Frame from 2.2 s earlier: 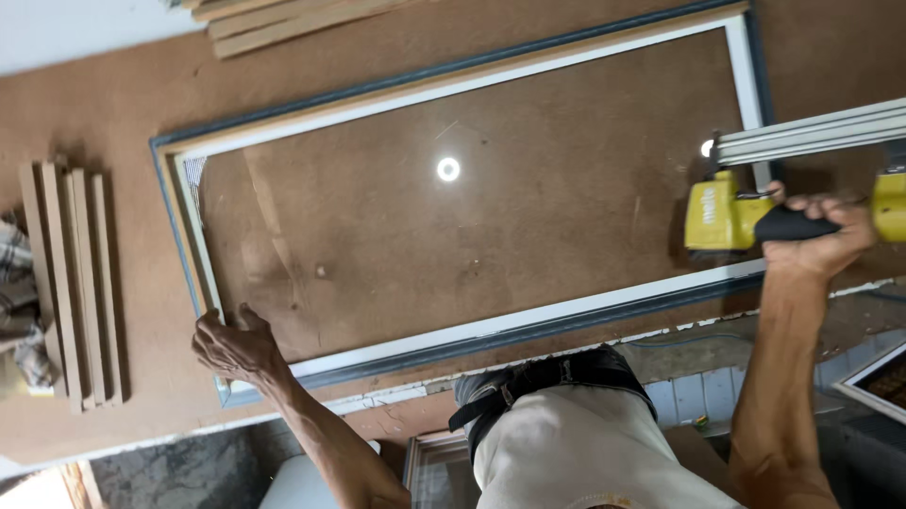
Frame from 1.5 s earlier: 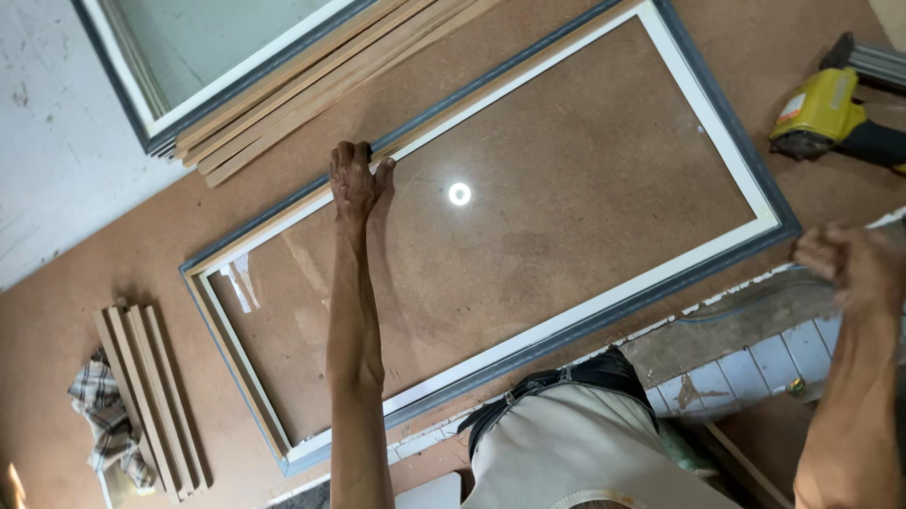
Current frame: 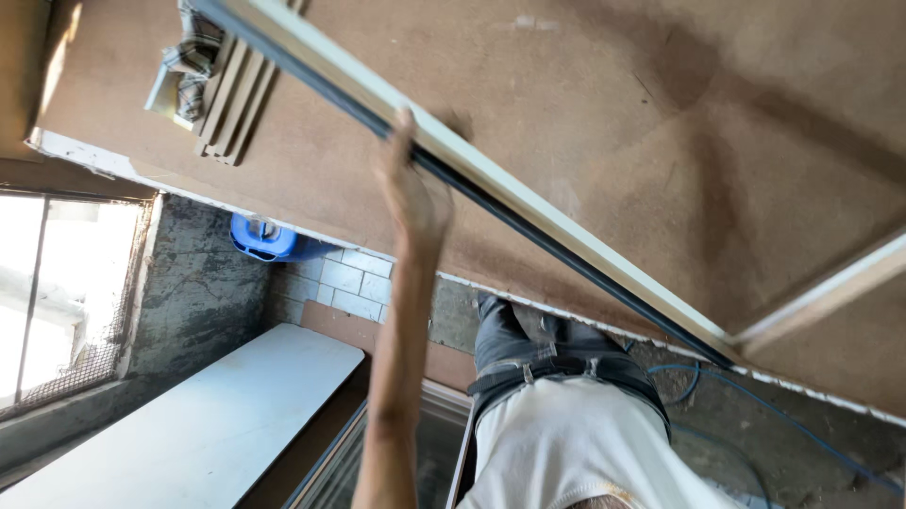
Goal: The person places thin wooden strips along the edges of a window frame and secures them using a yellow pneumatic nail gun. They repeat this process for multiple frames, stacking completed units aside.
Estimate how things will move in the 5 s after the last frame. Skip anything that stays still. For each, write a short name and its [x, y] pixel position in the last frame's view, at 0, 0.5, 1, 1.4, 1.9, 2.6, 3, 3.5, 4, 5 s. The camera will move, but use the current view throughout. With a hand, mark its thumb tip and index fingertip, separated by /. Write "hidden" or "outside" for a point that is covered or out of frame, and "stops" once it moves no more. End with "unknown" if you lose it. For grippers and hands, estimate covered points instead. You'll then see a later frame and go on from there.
grey and white glazed window frame: [609, 127] [533, 157] [589, 158] stops
long thin wooden strip: hidden hidden hidden hidden outside [648, 31] [628, 55] [609, 71] [615, 69] [592, 87]
left hand: [407, 120]/[440, 127] [502, 281]/[506, 280] [520, 156]/[522, 143] outside outside [658, 37]/[665, 15] [605, 47]/[611, 38] [603, 69]/[617, 59] [771, 98]/[780, 94] [760, 116]/[774, 111]

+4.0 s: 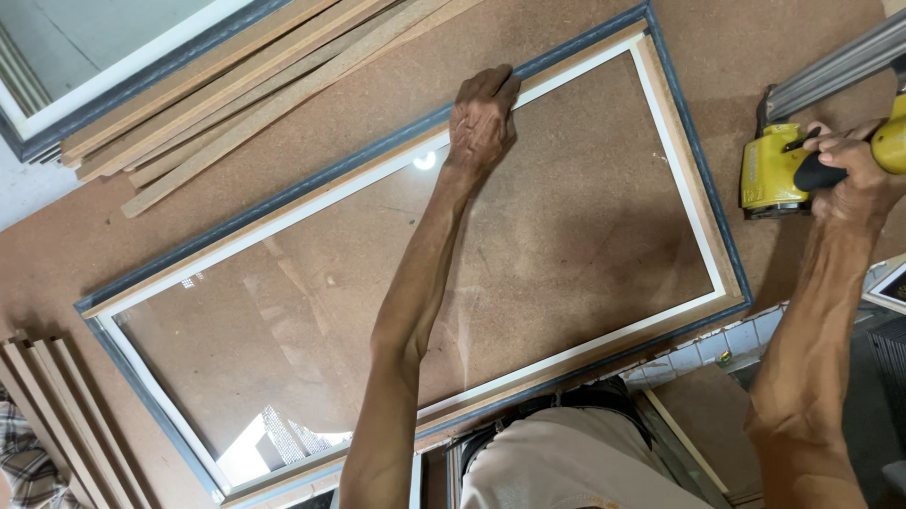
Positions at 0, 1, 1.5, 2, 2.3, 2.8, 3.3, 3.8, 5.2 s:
yellow pneumatic nail gun: [821, 153] [669, 123] [667, 134] [663, 137] [665, 141] [662, 165] [655, 196] [685, 193] [539, 232]
long thin wooden strip: [371, 170] [370, 185] [365, 194] [365, 197] [368, 194] [375, 190] [380, 185] [367, 189] [361, 190]
left hand: [510, 92]/[516, 81] [518, 101]/[524, 89] [439, 150]/[440, 143] [440, 156]/[442, 148] [441, 157]/[442, 150] [432, 173]/[417, 147] [420, 203]/[392, 171] [388, 196]/[378, 157] [355, 201]/[348, 174]
right hand: [831, 153]/[847, 154] [666, 121]/[685, 115] [671, 141]/[684, 133] [667, 139]/[680, 139] [670, 142]/[684, 138] [669, 179]/[682, 172] [661, 247]/[691, 228] [735, 204]/[750, 206] [548, 251]/[556, 251]

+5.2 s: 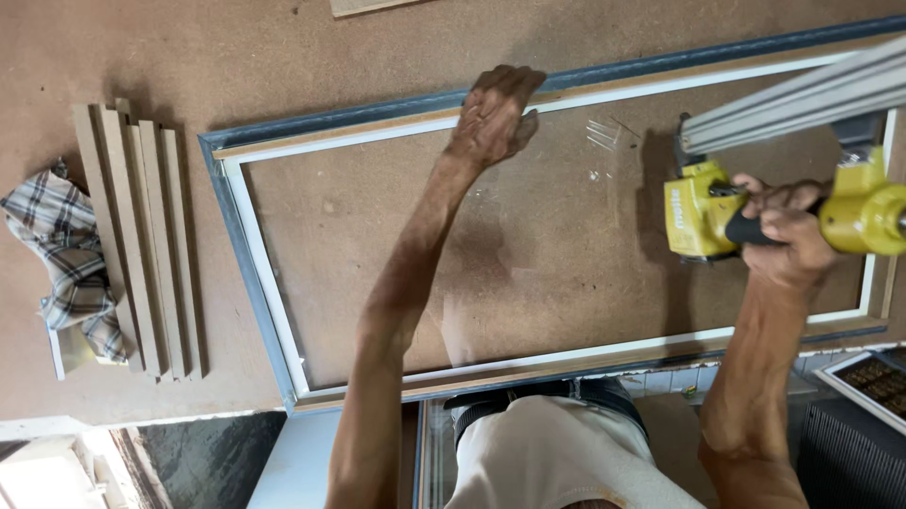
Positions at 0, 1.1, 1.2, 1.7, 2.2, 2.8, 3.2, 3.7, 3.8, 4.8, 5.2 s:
yellow pneumatic nail gun: [772, 198] [713, 178] [712, 180] [654, 190] [531, 181] [535, 195] [437, 192] [418, 194] [420, 198] [624, 215] [678, 208]
long thin wooden strip: [545, 99] [546, 113] [546, 112] [542, 103] [495, 108] [505, 113] [447, 117] [446, 115] [441, 116] [430, 123] [430, 123]
short thin wooden strip: hidden hidden hidden hidden hidden hidden hidden hidden hidden [206, 243] [169, 267]
left hand: [531, 108]/[541, 75] [576, 118]/[576, 107] [575, 118]/[576, 105] [536, 104]/[538, 94] [414, 122]/[423, 113] [427, 129]/[437, 119] [329, 132]/[332, 117] [343, 137]/[344, 117] [343, 141]/[343, 120] [204, 256]/[187, 248] [150, 245]/[140, 238]
right hand: [770, 220]/[786, 221] [712, 193]/[725, 185] [711, 195]/[728, 182] [648, 209]/[660, 201] [527, 196]/[542, 174] [529, 214]/[538, 203] [435, 212]/[440, 190] [420, 210]/[422, 188] [420, 213]/[424, 190] [641, 224]/[648, 219] [692, 231]/[704, 228]

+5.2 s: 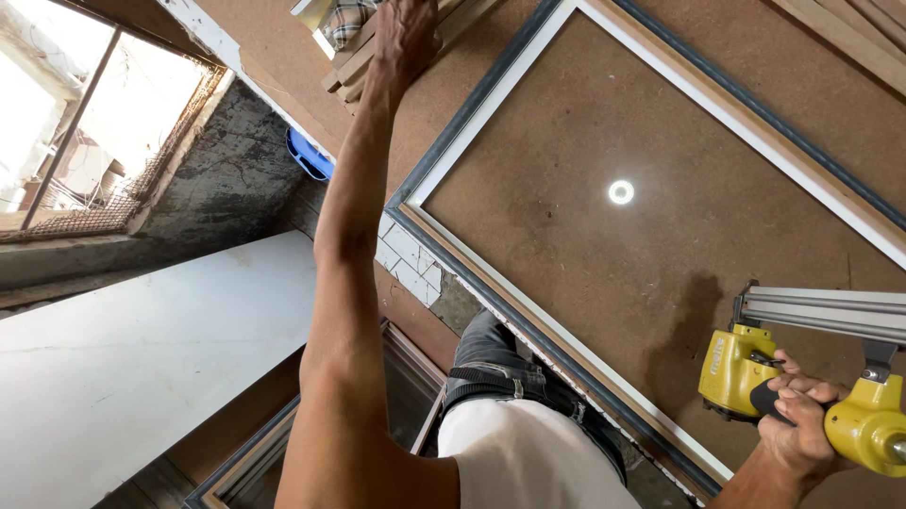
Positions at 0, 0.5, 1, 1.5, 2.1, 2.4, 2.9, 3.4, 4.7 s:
yellow pneumatic nail gun: [800, 375] [775, 319] [767, 265] [699, 88] [667, 55] [668, 57] [618, 111] [611, 112] [529, 186]
short thin wooden strip: [418, 35] [491, 108] [506, 116] [512, 126] [515, 126] [516, 126] [517, 120] [518, 123] [500, 115]
left hand: [428, 7]/outside [477, 129]/[481, 109] [483, 147]/[485, 118] [511, 123]/[514, 100] [512, 127]/[519, 104] [515, 125]/[520, 104] [510, 135]/[512, 110] [509, 137]/[509, 118] [467, 191]/[456, 176]
right hand: [790, 401]/[808, 406] [769, 346]/[773, 360] [759, 291]/[772, 287] [699, 122]/[706, 104] [667, 89]/[679, 84] [675, 90]/[681, 77] [619, 146]/[630, 149] [617, 149]/[620, 140] [538, 220]/[542, 211]

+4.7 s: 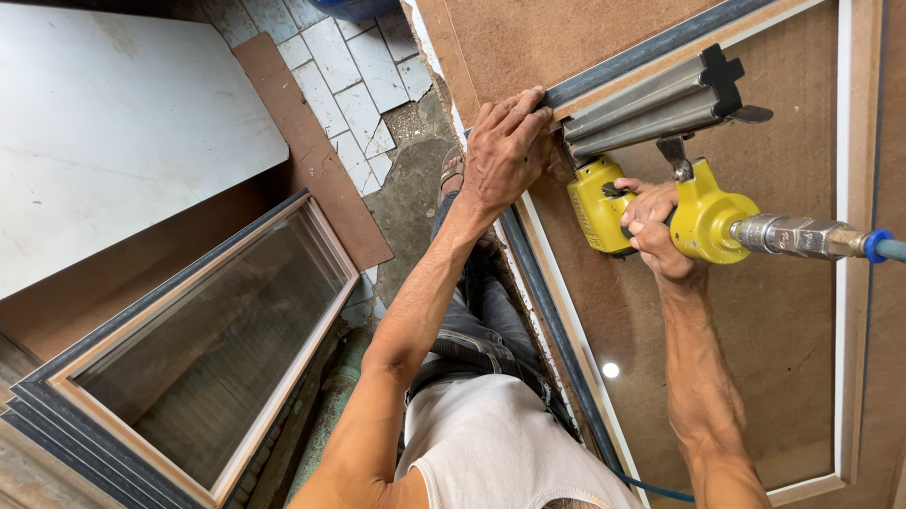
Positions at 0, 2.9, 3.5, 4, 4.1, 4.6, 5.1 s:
yellow pneumatic nail gun: [654, 187] hidden hidden hidden hidden outside outside
grey and white glazed window frame: [708, 269] hidden [680, 476] outside outside [338, 463] [276, 387]
right hand: [641, 229]/[655, 224] [536, 428]/[534, 415] [520, 442]/[523, 414] outside outside [175, 424]/[215, 416] [165, 265]/[193, 276]

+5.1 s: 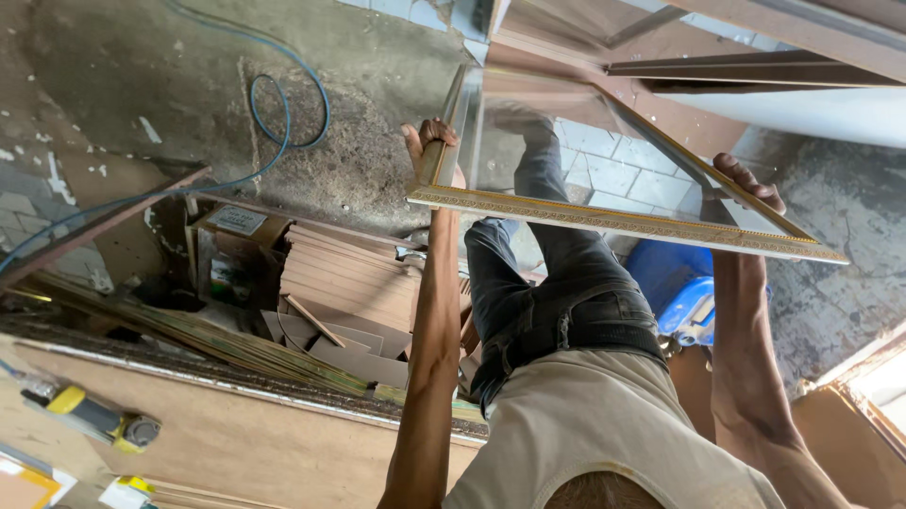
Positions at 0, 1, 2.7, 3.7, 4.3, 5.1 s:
grey and white glazed window frame: outside outside [340, 501] outside outside outside
left hand: [393, 121]/[441, 140] [339, 279]/[332, 275] outside [585, 458]/[603, 457] [360, 496]/[359, 506] [370, 487]/[370, 496]
right hand: [794, 183]/[754, 169] [404, 217]/[400, 219] unknown

